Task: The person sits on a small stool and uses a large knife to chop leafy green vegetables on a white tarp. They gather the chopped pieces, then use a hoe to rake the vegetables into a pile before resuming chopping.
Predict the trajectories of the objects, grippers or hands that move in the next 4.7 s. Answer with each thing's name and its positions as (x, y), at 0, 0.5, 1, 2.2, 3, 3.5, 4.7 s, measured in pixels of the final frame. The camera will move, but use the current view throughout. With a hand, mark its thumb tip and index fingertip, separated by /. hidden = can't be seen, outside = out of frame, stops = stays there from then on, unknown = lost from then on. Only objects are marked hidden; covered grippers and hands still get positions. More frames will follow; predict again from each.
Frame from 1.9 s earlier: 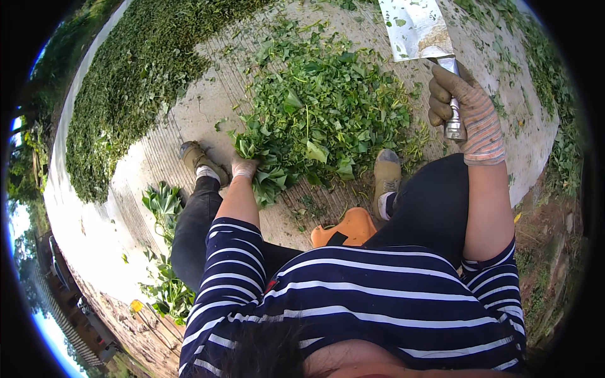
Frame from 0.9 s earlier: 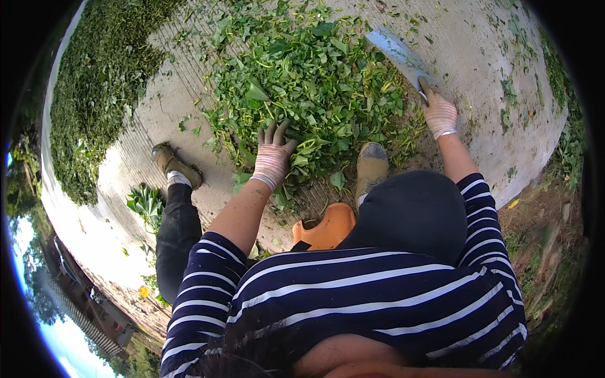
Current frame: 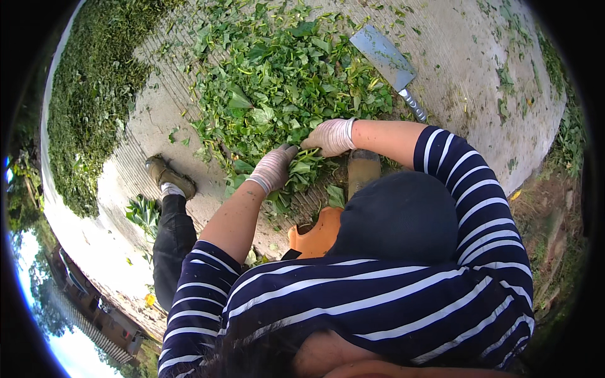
steel cleaver: (389, 66) (389, 66) (389, 66) (389, 66) (389, 66) (389, 66) (374, 11)
small bunch of green leaves: (293, 168) (242, 115) (272, 147) (283, 129) (284, 139) (283, 119) (295, 85)
pile of chopped greens: (288, 94) (295, 101) (285, 92) (280, 85) (283, 84) (287, 85) (298, 78)
left hand: (286, 172)/(294, 154) (249, 108)/(233, 87) (273, 150)/(276, 125) (280, 136)/(282, 104) (298, 143)/(262, 101) (292, 133)/(263, 104) (285, 96)/(276, 85)
right hand: (321, 154)/(300, 148) (294, 29)/(300, 14) (304, 134)/(282, 125) (306, 91)/(293, 75) (293, 110)/(279, 95) (351, 137)/(334, 110) (392, 64)/(395, 43)

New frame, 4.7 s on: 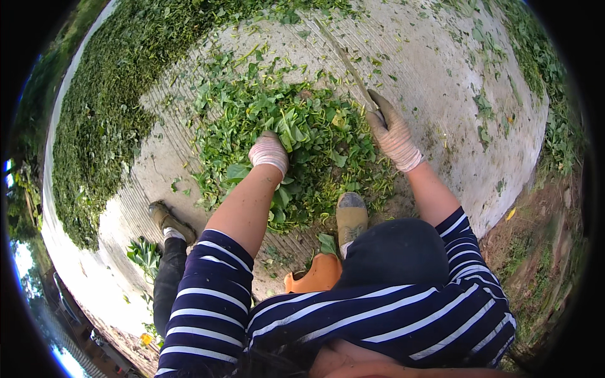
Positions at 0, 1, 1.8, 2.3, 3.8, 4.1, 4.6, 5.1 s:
steel cleaver: (348, 68) (281, 76) (294, 141) (277, 134) (299, 133) (310, 99) (301, 132) (295, 133)
small bunch of green leaves: (285, 142) (277, 153) (273, 157) (268, 164) (271, 166) (276, 132) stops
left hand: (276, 152)/(268, 142) (282, 168)/(258, 148) (279, 169)/(269, 156) (278, 174)/(270, 168) (285, 187)/(260, 164) (272, 144)/(259, 129) (286, 157)/(250, 124) (270, 157)/(261, 151)
right hand: (368, 116)/(370, 95) (317, 127)/(315, 108) (313, 160)/(320, 158) (300, 155)/(308, 152) (322, 155)/(328, 154) (331, 139)/(330, 128) (325, 155)/(332, 152) (314, 148)/(315, 141)

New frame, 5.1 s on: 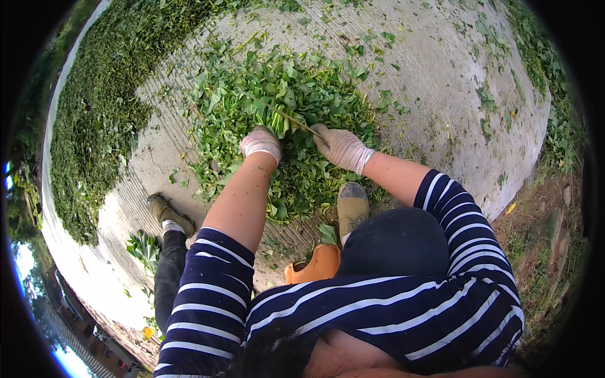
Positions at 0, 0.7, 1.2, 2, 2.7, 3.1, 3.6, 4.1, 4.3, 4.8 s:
steel cleaver: (295, 122) (253, 97) (232, 115) (262, 157) (270, 155) (265, 178) (265, 182) (396, 78) (400, 82) (398, 87)
small bunch of green leaves: (274, 125) (268, 137) (263, 147) (261, 174) (256, 177) (267, 196) (271, 199) hidden hidden hidden
left hand: (270, 147)/(261, 140) (277, 160)/(251, 141) (271, 164)/(257, 160) (271, 193)/(256, 188) (271, 205)/(244, 191) (272, 232)/(247, 226) (273, 215)/(236, 209) (296, 207)/(303, 189) (270, 159)/(255, 138) (267, 139)/(249, 125)
right hand: (315, 138)/(316, 130) (293, 133)/(298, 128) (292, 150)/(292, 139) (295, 169)/(297, 162) (298, 166)/(303, 159) (305, 181)/(303, 173) (297, 187)/(301, 182) (408, 115)/(407, 95) (406, 118)/(404, 100) (265, 140)/(259, 124)

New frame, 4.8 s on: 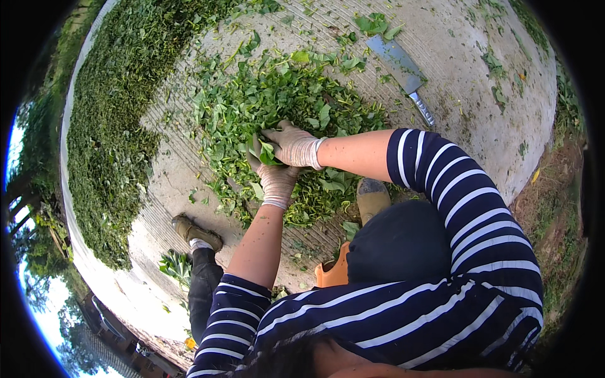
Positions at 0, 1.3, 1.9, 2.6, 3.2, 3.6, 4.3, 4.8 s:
pile of chopped greens: (284, 123) (283, 140) (276, 148) (273, 147) (293, 142) (292, 137) (285, 139) (285, 141)
left hand: (274, 148)/(255, 136) (232, 155)/(225, 149) (273, 187)/(243, 173) (268, 183)/(250, 172) (275, 159)/(259, 135) (282, 215)/(273, 188) (289, 202)/(294, 200) (247, 130)/(226, 113)
right hand: (273, 149)/(265, 134) (278, 77)/(284, 59) (324, 120)/(301, 96) (304, 150)/(285, 147) (303, 109)/(283, 108) (346, 209)/(342, 212) (363, 174)/(349, 158) (289, 116)/(265, 109)

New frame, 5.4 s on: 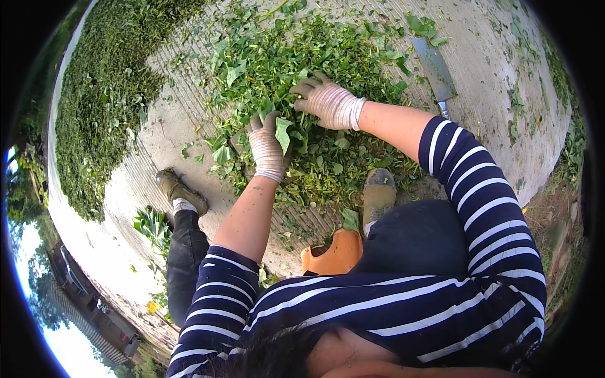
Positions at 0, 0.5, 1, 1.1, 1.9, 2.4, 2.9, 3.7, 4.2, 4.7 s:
pile of chopped greens: (302, 109) (279, 109) (266, 139) stops
large bundle of leafy vines: (153, 229) (153, 229) (153, 229) (172, 308) (201, 279) (209, 288) (215, 265) (223, 270) (227, 256) (167, 342)
left hand: (291, 146)/(279, 114) (310, 138)/(284, 94) (162, 177)/(151, 160) (146, 242)/(138, 244) (232, 278)/(229, 276) (285, 271)/(277, 259) (204, 304)/(220, 314) (201, 301)/(218, 314) (226, 300)/(230, 293) outside
right hand: (321, 122)/(301, 109) (322, 136)/(290, 105) (333, 121)/(300, 94) (340, 124)/(296, 91) (415, 81)/(390, 58) (377, 94)/(357, 76) (395, 106)/(379, 83) (372, 106)/(358, 85) (388, 134)/(378, 105) (339, 170)/(323, 136)

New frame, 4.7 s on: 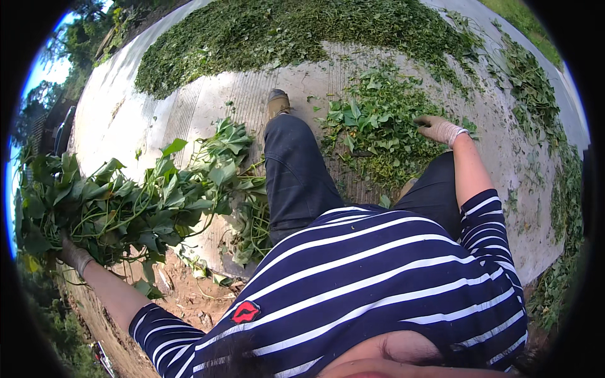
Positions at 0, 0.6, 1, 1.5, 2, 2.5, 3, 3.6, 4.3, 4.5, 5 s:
large bundle of leafy vines: (123, 206) (162, 106) (248, 150) (243, 136) (239, 150) (234, 144) (243, 111) (261, 118) (254, 113) (233, 98) (357, 101)
left hand: (62, 228)/(60, 241) (145, 92)/(136, 75) (273, 131)/(273, 116) (248, 119)/(247, 103) (287, 159)/(280, 167) (182, 213)/(165, 220) (234, 96)/(231, 80) (267, 121)/(255, 110) (236, 121)/(229, 102) (220, 108)/(211, 87) (337, 113)/(340, 90)
right hand: (419, 131)/(415, 120) (416, 127)/(411, 118) (435, 146)/(432, 136) (429, 144)/(426, 136) (440, 156)/(437, 148) (426, 148)/(424, 139) (416, 139)/(414, 132) (408, 134)/(408, 127) (414, 136)/(413, 128) (411, 132)/(408, 122) (421, 119)/(422, 118)

